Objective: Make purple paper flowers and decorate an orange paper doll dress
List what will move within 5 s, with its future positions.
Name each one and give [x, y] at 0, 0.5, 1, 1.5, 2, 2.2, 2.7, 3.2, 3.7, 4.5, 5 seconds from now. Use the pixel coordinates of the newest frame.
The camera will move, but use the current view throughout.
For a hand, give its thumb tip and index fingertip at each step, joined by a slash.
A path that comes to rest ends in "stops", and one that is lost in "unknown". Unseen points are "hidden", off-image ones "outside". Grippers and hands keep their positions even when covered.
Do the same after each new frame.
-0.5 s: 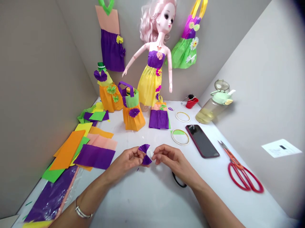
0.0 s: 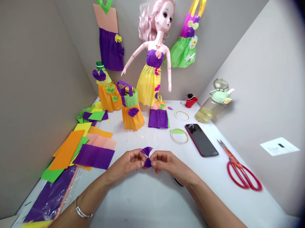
purple pleated paper flower: [148, 157] [148, 156] [148, 152] [149, 154] [145, 170] [145, 171] [145, 170] [144, 161] [144, 160] [147, 152] [147, 154]
left hand: [147, 163]/[145, 163] [147, 160]/[143, 161] [147, 158]/[146, 158] [141, 149]/[141, 149] [148, 161]/[148, 162] [148, 162]/[149, 162] [150, 164]/[147, 165] [144, 153]/[143, 155] [144, 152]/[142, 154] [141, 150]/[140, 149] [142, 152]/[138, 153]
right hand: [150, 164]/[151, 166] [155, 154]/[156, 158] [151, 163]/[150, 161] [156, 154]/[157, 155] [153, 165]/[151, 168] [153, 166]/[151, 168] [152, 165]/[150, 168] [151, 160]/[149, 160] [152, 158]/[152, 160] [155, 152]/[155, 153] [154, 153]/[155, 154]

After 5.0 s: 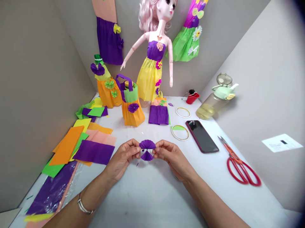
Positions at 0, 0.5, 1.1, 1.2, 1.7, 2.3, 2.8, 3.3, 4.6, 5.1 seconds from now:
purple pleated paper flower: [147, 150] [147, 154] [145, 179] [145, 179] [145, 179] [145, 175] [146, 170] [145, 169] [141, 177] [141, 177]
left hand: [142, 148]/[138, 149] [142, 151]/[141, 149] [136, 173]/[144, 182] [133, 171]/[145, 179] [143, 168]/[149, 174] [142, 166]/[147, 168] [142, 162]/[145, 165] [138, 166]/[141, 170] [135, 146]/[137, 145] [131, 142]/[133, 145]
right hand: [155, 149]/[156, 150] [156, 153]/[156, 155] [165, 177]/[163, 181] [164, 172]/[165, 178] [159, 181]/[156, 179] [158, 171]/[156, 174] [157, 164]/[157, 169] [157, 168]/[156, 171] [148, 149]/[145, 146] [162, 138]/[161, 138]

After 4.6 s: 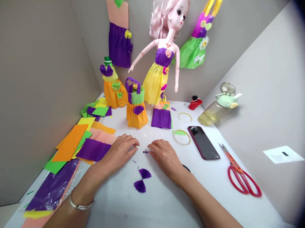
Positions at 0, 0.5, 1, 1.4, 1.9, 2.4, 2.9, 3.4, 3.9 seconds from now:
thin white tape roll: [182, 137] [183, 136] [169, 139] [149, 150] [148, 145] [150, 142] [157, 147] [163, 145] [163, 147]
left hand: [138, 148]/[140, 147] [135, 144]/[136, 147] [147, 149]/[147, 149] [146, 146]/[147, 147] [143, 143]/[147, 145] [149, 150]/[152, 151] [154, 160]/[156, 162] [153, 155]/[155, 154] [152, 155]/[152, 154]
right hand: [151, 151]/[147, 149] [165, 142]/[164, 142] [174, 142]/[174, 146] [157, 155]/[154, 161] [154, 157]/[155, 159] [157, 152]/[152, 150] [161, 152]/[156, 154] [157, 155]/[148, 149] [157, 157]/[150, 149]

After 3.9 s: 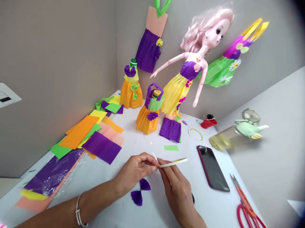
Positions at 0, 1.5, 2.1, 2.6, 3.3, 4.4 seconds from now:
thin white tape roll: [173, 163] [152, 156] [154, 160] [169, 154] [152, 150] [156, 149]
black-handled scissors: [193, 198] [193, 198] [193, 198] hidden hidden [174, 188]
left hand: [159, 168]/[158, 166] [154, 162]/[156, 160] [158, 163]/[159, 165] [159, 165]/[160, 167] [152, 158]/[152, 160] [152, 164]/[147, 163]
right hand: [162, 170]/[156, 159] [161, 167]/[155, 156] [162, 168]/[161, 168] [166, 167]/[161, 167] [168, 169]/[162, 162] [183, 199]/[162, 186]

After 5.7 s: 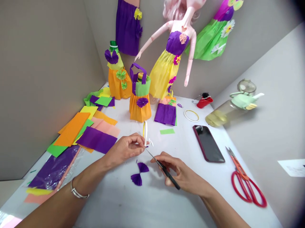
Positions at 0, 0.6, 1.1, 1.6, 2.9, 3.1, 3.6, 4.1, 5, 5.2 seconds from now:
purple pleated paper flower: [140, 174] [140, 174] [140, 174] [140, 172] [148, 155] [148, 153] [152, 154] [153, 154] [156, 156] [155, 156]
black-handled scissors: [163, 169] [175, 156] [178, 157] stops
small piece of white tape: hidden hidden [141, 152] [143, 148] [148, 148] [147, 146] [150, 150] [151, 152] stops
left hand: [147, 150]/[142, 149] [138, 151]/[140, 153] [143, 152]/[141, 153] [143, 150]/[140, 151] [148, 149]/[145, 151] [148, 147]/[144, 149] [148, 151]/[147, 153] [149, 152]/[148, 154] [152, 151]/[148, 156] [152, 151]/[148, 157]
right hand: [161, 184]/[152, 162] [182, 162]/[177, 154] [153, 167]/[152, 167] [153, 168]/[151, 173] [161, 155]/[156, 156] [160, 155]/[157, 156] [152, 153]/[151, 153] [154, 152]/[155, 149] [157, 149]/[158, 151] [157, 150]/[158, 151]

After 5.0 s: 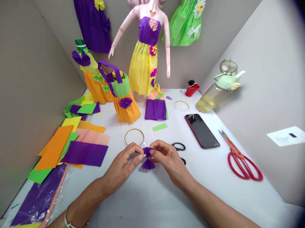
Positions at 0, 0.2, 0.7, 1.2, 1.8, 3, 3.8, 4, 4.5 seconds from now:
right hand: [148, 150]/[150, 153] [149, 151]/[150, 153] [150, 150]/[151, 152] [148, 152]/[149, 154] [148, 153]/[148, 156] [148, 155]/[147, 157] [147, 160]/[147, 158] [148, 160]/[147, 157] [149, 155]/[150, 149]

